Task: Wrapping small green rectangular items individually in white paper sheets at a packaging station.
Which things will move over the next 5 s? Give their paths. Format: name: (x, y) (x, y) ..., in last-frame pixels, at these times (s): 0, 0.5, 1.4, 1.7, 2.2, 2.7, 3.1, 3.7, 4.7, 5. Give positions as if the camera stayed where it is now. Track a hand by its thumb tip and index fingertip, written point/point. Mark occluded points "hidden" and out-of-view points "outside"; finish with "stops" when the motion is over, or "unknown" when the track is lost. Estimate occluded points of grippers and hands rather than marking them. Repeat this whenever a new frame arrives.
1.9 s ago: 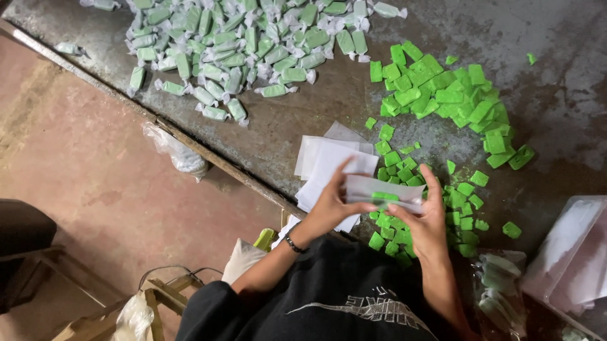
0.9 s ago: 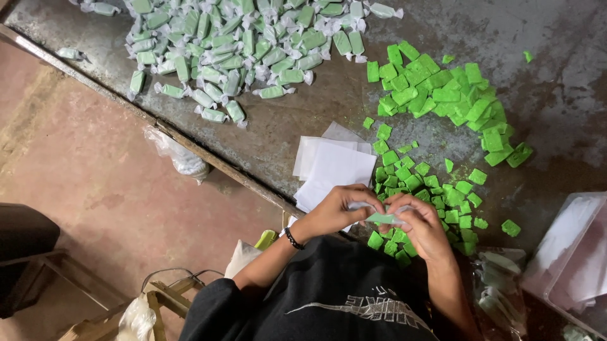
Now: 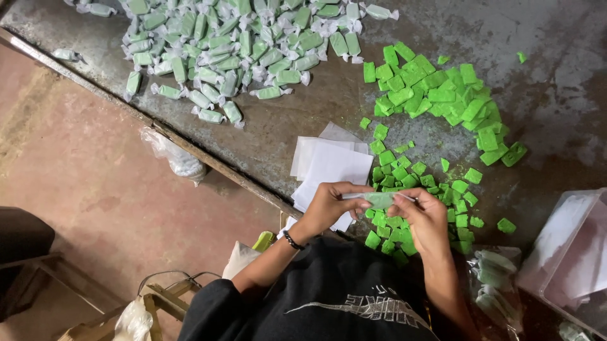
green rectangular candy: hidden hidden hidden hidden hidden hidden hidden hidden (395, 142) (367, 174)
white wrapping sheet: hidden hidden hidden hidden (322, 159) (321, 157) (318, 151) (318, 144) (329, 164) (365, 177)
left hand: (371, 206)/(372, 189) (374, 209)/(373, 201) (270, 139)/(281, 117) (311, 165)/(299, 160) (304, 160)/(296, 155) (299, 156)/(297, 156) (300, 158)/(295, 158) (304, 155)/(298, 158) (332, 162)/(337, 154) (365, 175)/(363, 168)
right hand: (398, 198)/(398, 195) (403, 198)/(403, 196) (402, 168)/(403, 164) (370, 151)/(360, 132) (394, 112)/(392, 104) (399, 132)/(383, 127) (388, 136)/(378, 130) (400, 144)/(399, 141) (397, 147)/(391, 138) (374, 181)/(382, 141)

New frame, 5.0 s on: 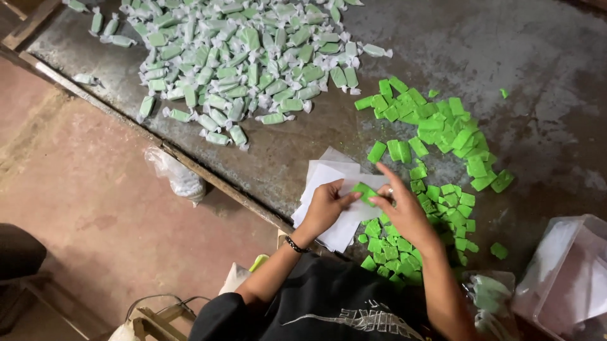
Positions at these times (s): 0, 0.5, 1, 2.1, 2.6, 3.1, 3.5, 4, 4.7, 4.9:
green rectangular candy: (365, 193) (364, 191) (363, 198) (372, 203) (376, 209) (378, 214) (379, 217) (380, 220) (382, 222) (388, 222)
white wrapping sheet: (363, 196) (363, 193) (367, 196) (374, 204) (376, 205) (379, 207) (377, 210) (377, 213) (383, 216) (388, 223)
left hand: (363, 194)/(362, 188) (363, 197)/(359, 185) (361, 198)/(353, 178) (366, 202)/(362, 180) (363, 221)/(372, 201) (373, 212)/(364, 179) (374, 213)/(357, 173) (375, 213)/(359, 168) (379, 219)/(368, 185) (381, 223)/(381, 214)
right hand: (372, 200)/(379, 163) (372, 201)/(377, 196) (366, 207)/(373, 202) (376, 208)/(377, 200) (382, 211)/(386, 202) (393, 216)/(388, 205) (394, 223)/(411, 206) (384, 234)/(389, 221) (377, 231)/(412, 191) (384, 226)/(392, 211)

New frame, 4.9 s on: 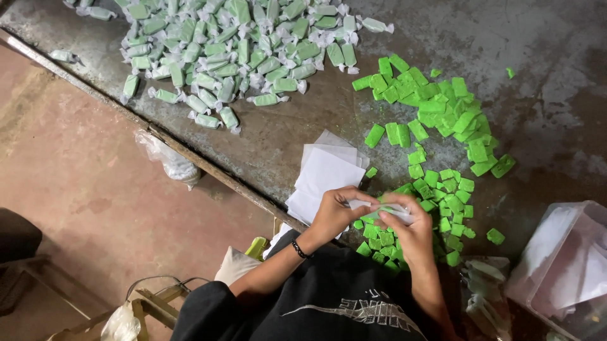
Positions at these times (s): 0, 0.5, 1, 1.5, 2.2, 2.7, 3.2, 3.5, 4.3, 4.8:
green rectangular candy: (383, 209) (380, 217) (382, 205) (383, 221) (251, 84) hidden hidden hidden hidden hidden
white wrapping sheet: (383, 210) (380, 217) (382, 205) (383, 221) (251, 84) hidden hidden hidden hidden hidden
green rectangular candy: (375, 135) (375, 135) (375, 135) (375, 135) (375, 135) (380, 171) (359, 191) (361, 194) (368, 195) (368, 202)
white wrapping sheet: hidden hidden hidden hidden (332, 181) (329, 179) (356, 183) (365, 189) (370, 194) (371, 198)
left hand: (376, 211)/(377, 202) (375, 223)/(375, 212) (372, 213)/(375, 202) (373, 236)/(368, 228) (315, 170)/(298, 162) (308, 172)/(300, 176) (360, 189)/(348, 174) (355, 185)/(343, 172) (336, 182)/(335, 173) (363, 204)/(353, 200)
right hand: (380, 214)/(388, 198) (375, 229)/(385, 217) (404, 207)/(405, 203) (393, 210)/(397, 207) (395, 155)/(397, 134) (380, 173)/(380, 164) (366, 187)/(377, 182) (364, 195)/(372, 186) (377, 196)/(377, 195) (375, 212)/(375, 192)

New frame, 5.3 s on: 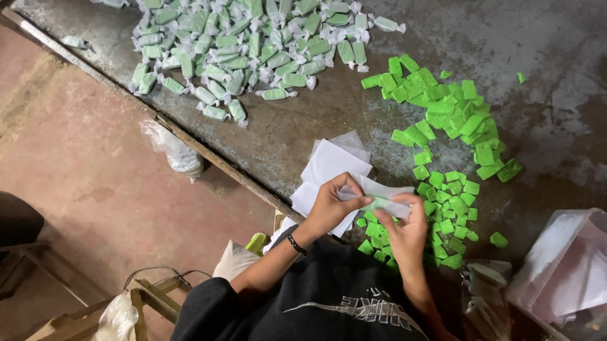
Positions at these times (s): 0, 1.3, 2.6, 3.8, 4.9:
green rectangular candy: (402, 138) (402, 138) (402, 138) (374, 188) (386, 192)
white wrapping sheet: hidden hidden (343, 179) (381, 185) (390, 191)
left hand: (376, 202)/(365, 195) (366, 203)/(362, 211) (329, 173)/(316, 144) (366, 185)/(357, 163) (383, 203)/(375, 196)
right hand: (373, 212)/(391, 200) (399, 208)/(401, 208) (425, 165)/(416, 159) (378, 192)/(383, 188) (384, 200)/(384, 194)

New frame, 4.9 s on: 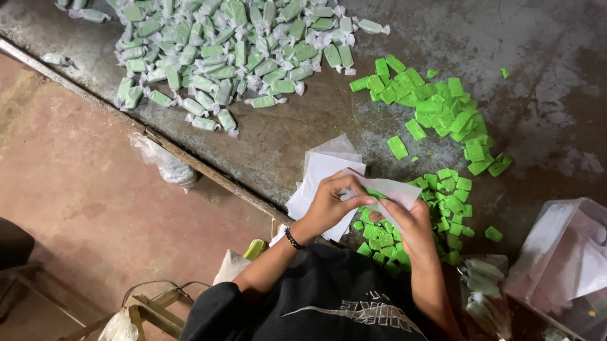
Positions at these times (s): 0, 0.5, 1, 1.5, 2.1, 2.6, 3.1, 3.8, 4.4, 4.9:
green rectangular candy: (376, 195) (372, 199) (375, 200) (376, 198) (369, 204) (51, 36) stops
white wrapping sheet: (379, 194) (372, 194) (377, 199) (376, 197) (369, 204) (51, 36) stops
green rectangular candy: (397, 148) (397, 148) (397, 148) (397, 148) (397, 148) (391, 150) (375, 177) (369, 188) (411, 184) (421, 202)
white wrapping sheet: hidden hidden hidden hidden hidden (335, 190) (331, 185) (327, 168) (373, 176) (382, 179)
left hand: (375, 204)/(367, 198) (370, 196)/(356, 154) (365, 202)/(366, 187) (365, 205)/(369, 186) (362, 214)/(354, 214) (315, 176)/(305, 180) (307, 171)/(304, 169) (322, 173)/(329, 157) (373, 177)/(368, 162) (376, 182)/(369, 157)
right hand: (375, 200)/(376, 195) (378, 203)/(380, 196) (394, 201)/(397, 198) (399, 196)/(405, 192) (381, 195)/(383, 196) (394, 165)/(401, 151) (392, 177)/(389, 174) (387, 182)/(380, 176) (404, 175)/(404, 159) (396, 188)/(421, 162)

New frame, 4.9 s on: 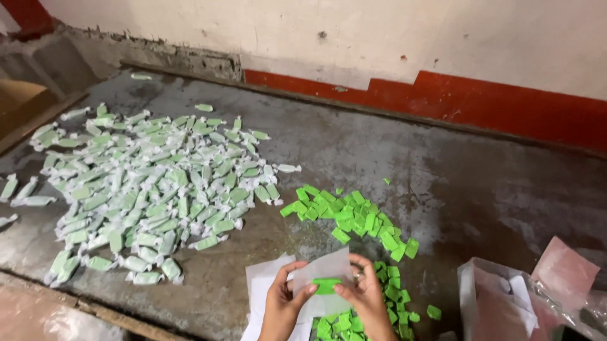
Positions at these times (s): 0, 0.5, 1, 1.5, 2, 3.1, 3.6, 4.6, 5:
green rectangular candy: (325, 286) (321, 293) (317, 297) (316, 299) (314, 300) (316, 301) (315, 308) (318, 307) (322, 321)
white wrapping sheet: (322, 282) (324, 292) (324, 299) (322, 302) (322, 303) (326, 301) (320, 300) (323, 309) (326, 325)
left hand: (316, 286)/(306, 266) (314, 292)/(307, 272) (311, 296)/(306, 272) (307, 301)/(297, 271) (306, 304)/(296, 274) (320, 303)/(311, 300) (318, 312)/(311, 292) (310, 321)/(309, 305) (320, 340)/outside
right hand: (335, 287)/(349, 259) (339, 292)/(333, 292) (326, 299)/(329, 291) (331, 297)/(332, 296) (327, 299)/(328, 294) (325, 308)/(334, 271) (328, 308)/(332, 273) (339, 304)/(343, 300) (331, 305)/(339, 302)

